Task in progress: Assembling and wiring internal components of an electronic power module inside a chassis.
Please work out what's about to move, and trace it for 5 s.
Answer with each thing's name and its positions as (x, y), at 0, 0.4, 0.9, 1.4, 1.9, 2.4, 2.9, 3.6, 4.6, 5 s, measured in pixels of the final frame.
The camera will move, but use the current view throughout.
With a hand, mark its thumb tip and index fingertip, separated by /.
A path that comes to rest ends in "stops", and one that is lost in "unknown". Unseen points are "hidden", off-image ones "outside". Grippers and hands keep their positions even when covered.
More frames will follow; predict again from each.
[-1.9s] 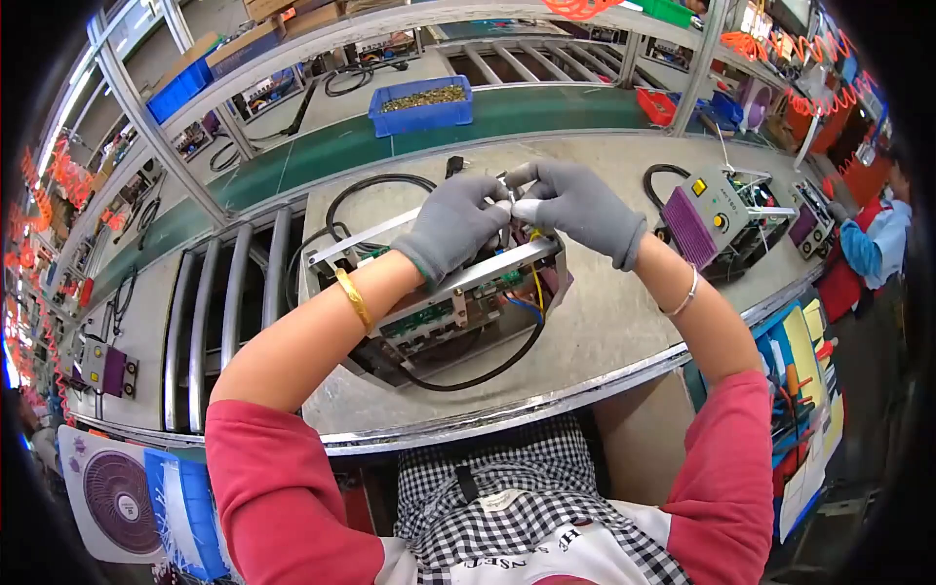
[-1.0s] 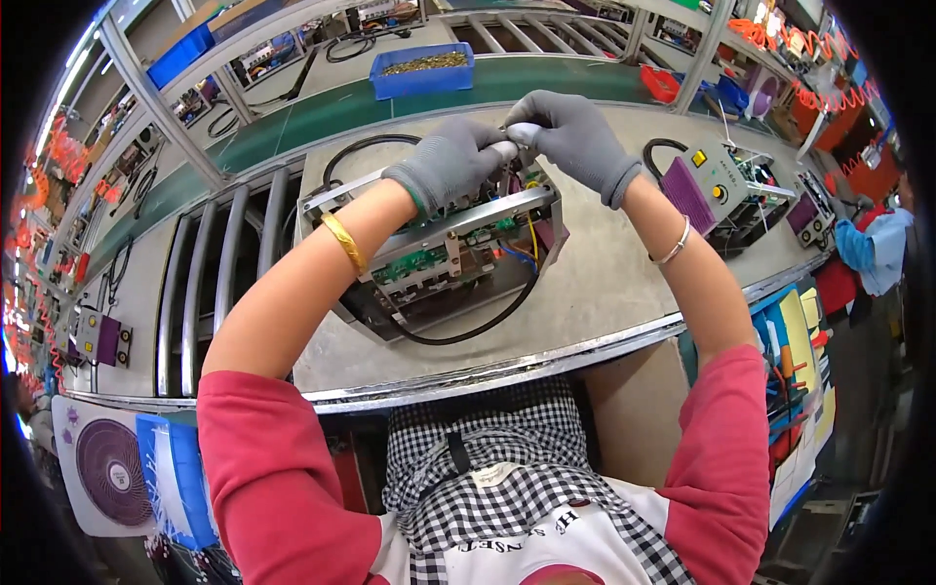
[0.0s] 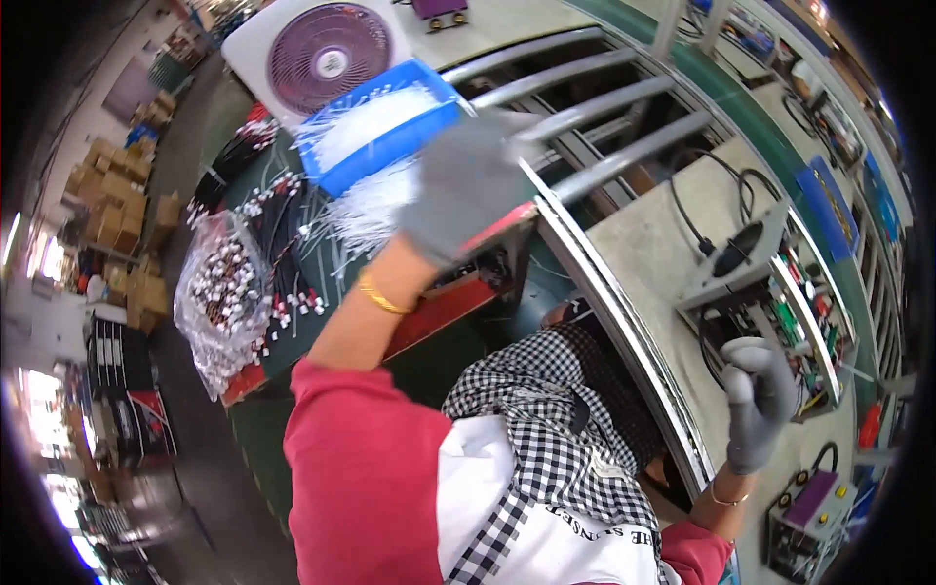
black sleeved cable with white connectors: hidden hidden hidden (415, 257) (779, 460) (820, 429) (812, 413) (881, 410) (826, 445) (820, 443)
twisted multicolored wire with white connectors: hidden hidden hidden (439, 280) (667, 460) (736, 359) (758, 378) (765, 316) stops
left hand: (539, 162)/(547, 139) (299, 245)/(286, 246) (277, 233)/(274, 231) (458, 201)/(467, 162) (658, 473)/(651, 477) (751, 382)/(761, 358) (773, 391)/(776, 384) (786, 307)/(808, 287) (787, 310)/(806, 298) (788, 309)/(805, 298)
right hand: (737, 373)/(739, 365) (605, 319)/(610, 306) (578, 327)/(582, 313) (652, 296)/(647, 266) (822, 446)/(818, 428) (806, 419)/(819, 404) (797, 414)/(797, 403) (820, 380)/(820, 359) (784, 387)/(806, 353) (781, 382)/(802, 343)

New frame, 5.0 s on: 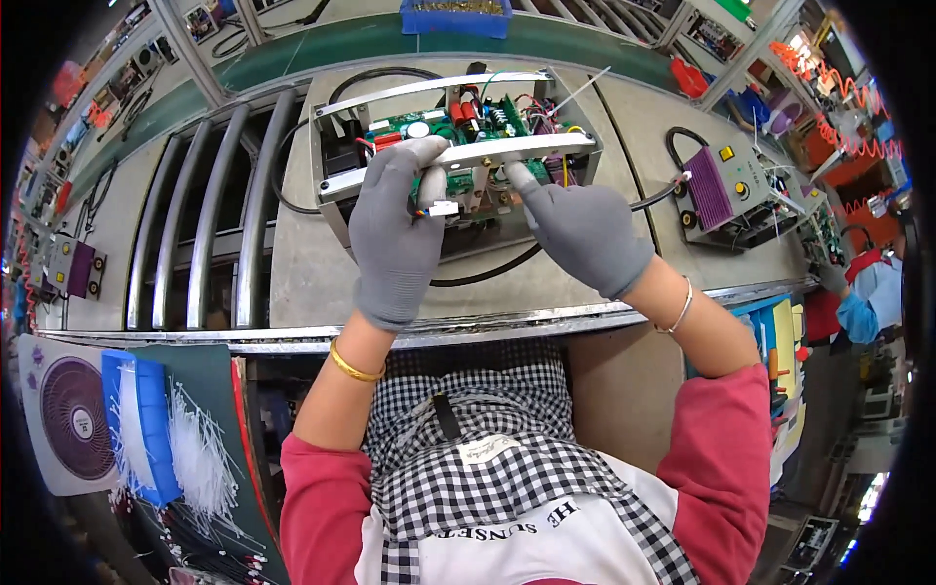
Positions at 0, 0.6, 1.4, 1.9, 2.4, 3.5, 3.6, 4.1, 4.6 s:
black sleeved cable with white connectors: (646, 202) (510, 264) (470, 248) (485, 246) (496, 233) (475, 202) stops
twisted multicolored wire with white connectors: (426, 212) (469, 303) (455, 294) (465, 285) (470, 268) (549, 276) (583, 256) (651, 170) (649, 168)
left hand: (443, 173)/(442, 143) (512, 298)/(523, 291) (458, 281)/(466, 262) (464, 275)/(477, 255) (465, 253)/(479, 230) (569, 299)/(582, 269) (565, 281)/(573, 233) (524, 230)/(527, 188) (523, 228)/(530, 198)
right hand: (542, 205)/(513, 160) (488, 392)/(474, 381) (477, 267)/(465, 241) (479, 279)/(482, 248) (497, 255)/(497, 243) (572, 274)/(560, 260) (604, 236)/(592, 228) (558, 181)/(558, 172) (552, 187)/(549, 175)

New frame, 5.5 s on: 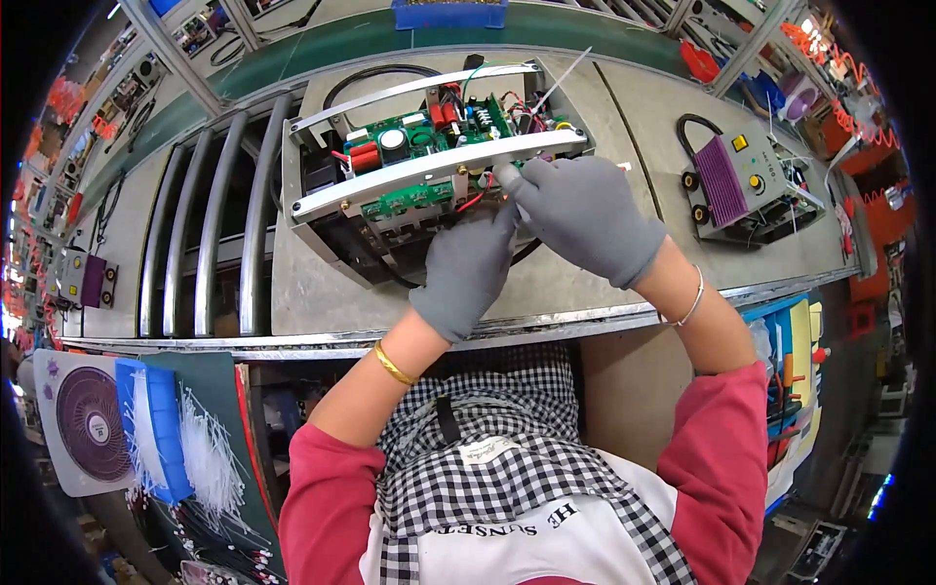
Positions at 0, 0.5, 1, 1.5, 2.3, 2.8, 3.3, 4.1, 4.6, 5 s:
twisted multicolored wire with white connectors: (620, 168) (520, 243) (515, 224) (517, 194) (517, 192) (433, 197) stops
bunch of white zip ties: hidden hidden hidden hidden hidden hidden hidden (147, 377) (147, 375) (122, 399)
left hand: (507, 237)/(510, 205) (492, 252)/(487, 205) (483, 268)/(469, 217) (487, 246)/(472, 202) (486, 244)/(485, 215) (494, 250)/(501, 220) (224, 363)/(209, 343) (162, 373)/(154, 366) (150, 374)/(147, 375) (122, 396)/(123, 397)
right hand: (530, 204)/(519, 172) (539, 281)/(535, 273) (496, 248)/(489, 234) (501, 215)/(509, 209) (504, 220)/(499, 202) (526, 216)/(526, 204) (507, 288)/(495, 275) (433, 354)/(426, 343) (444, 363)/(437, 352) (442, 364)/(434, 353)

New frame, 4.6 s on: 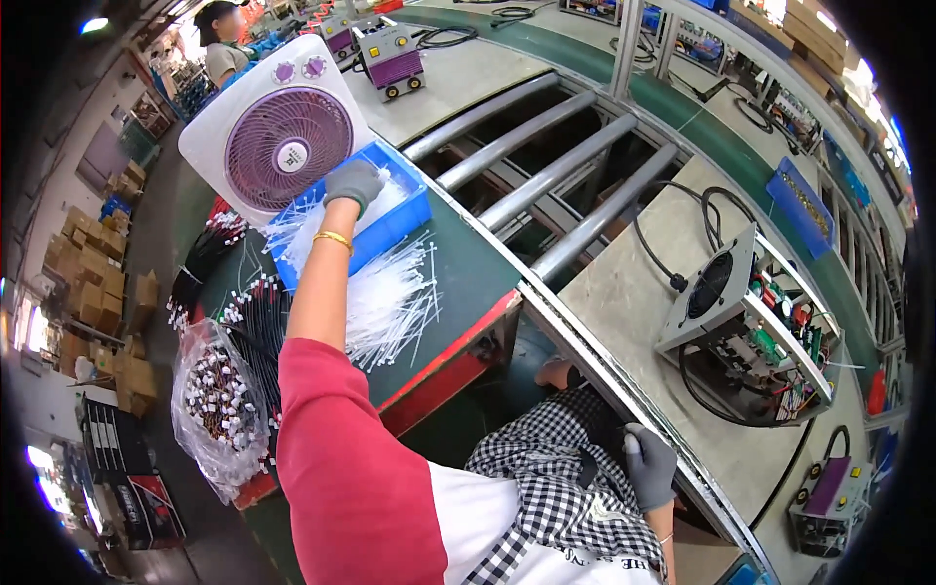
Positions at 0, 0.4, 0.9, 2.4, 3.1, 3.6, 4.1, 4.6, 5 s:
bunch of white zip ties: (374, 178) (337, 165) (313, 170) (284, 177) (277, 149) (681, 373) (745, 313) (799, 255) (806, 256)
white zip tie: hidden hidden hidden hidden hidden (697, 338) (789, 381) (816, 275) (804, 269)
left hand: (380, 181)/(372, 178) (342, 163)/(339, 165) (312, 172)/(311, 167) (287, 161)/(284, 157) (228, 116)/(234, 108) (711, 364)/(716, 358) (762, 338)/(771, 318) (799, 281)/(790, 266) (806, 285)/(792, 273)
right hand: (632, 440)/(634, 429) (631, 440)/(633, 429) (630, 444)/(632, 433) (617, 448)/(618, 437) (613, 451)/(615, 440) (693, 403)/(685, 383) (790, 413)/(786, 402) (825, 286)/(824, 284) (813, 279)/(814, 275)

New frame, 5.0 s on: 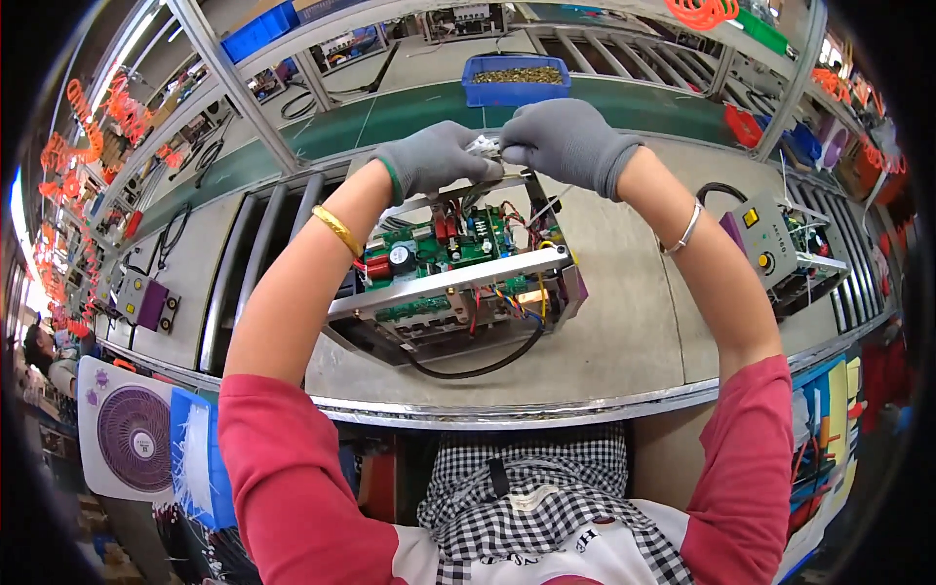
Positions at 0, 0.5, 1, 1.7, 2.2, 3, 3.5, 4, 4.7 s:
bunch of white zip ties: (483, 148) (486, 155) (482, 151) (474, 143) (473, 142) (473, 152) (467, 159) (465, 157) (450, 287)
white zip tie: (496, 158) (474, 191) (471, 186) (491, 160) (491, 168) (486, 171) (488, 188) (481, 181) hidden
left hand: (506, 172)/(490, 175) (494, 186)/(493, 184) (472, 189)/(487, 183) (502, 170)/(494, 164) (498, 166)/(490, 165) (497, 176)/(483, 175) (487, 195)/(483, 182) (481, 193)/(476, 184) (479, 289)/(467, 233)
right hand: (515, 155)/(518, 147) (512, 193)/(494, 192) (504, 194)/(487, 195) (505, 175)/(500, 146) (504, 180)/(496, 145) (503, 172)/(505, 160) (504, 188)/(506, 181) (502, 205)/(499, 196) (470, 335)/(481, 324)

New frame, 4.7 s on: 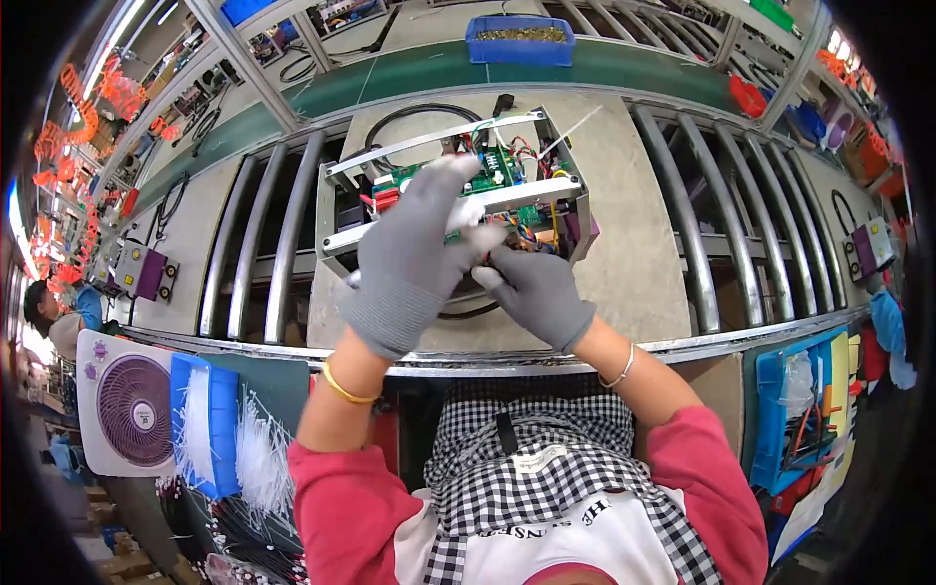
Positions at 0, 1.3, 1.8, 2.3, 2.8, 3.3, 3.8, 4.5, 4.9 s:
bunch of white zip ties: (462, 216) (471, 270) (425, 277) (435, 254) (430, 241) (449, 276) (434, 267) (432, 266) (454, 266)
white zip tie: hidden hidden (538, 264) (500, 241) (496, 230) (486, 256) (486, 248) stops
left hand: (493, 219)/(481, 161) (475, 255)/(469, 201) (449, 260)/(443, 230) (463, 240)/(463, 226) (459, 227)/(470, 204) (474, 260)/(477, 236) (475, 247)/(475, 230) (475, 250)/(475, 234) (487, 250)/(464, 225)
right hand: (479, 275)/(490, 266) (504, 278)/(508, 251) (573, 306)/(568, 289) (518, 259)/(512, 245) (515, 244)/(515, 229) (509, 251)/(506, 235) (508, 258)/(508, 243) stops

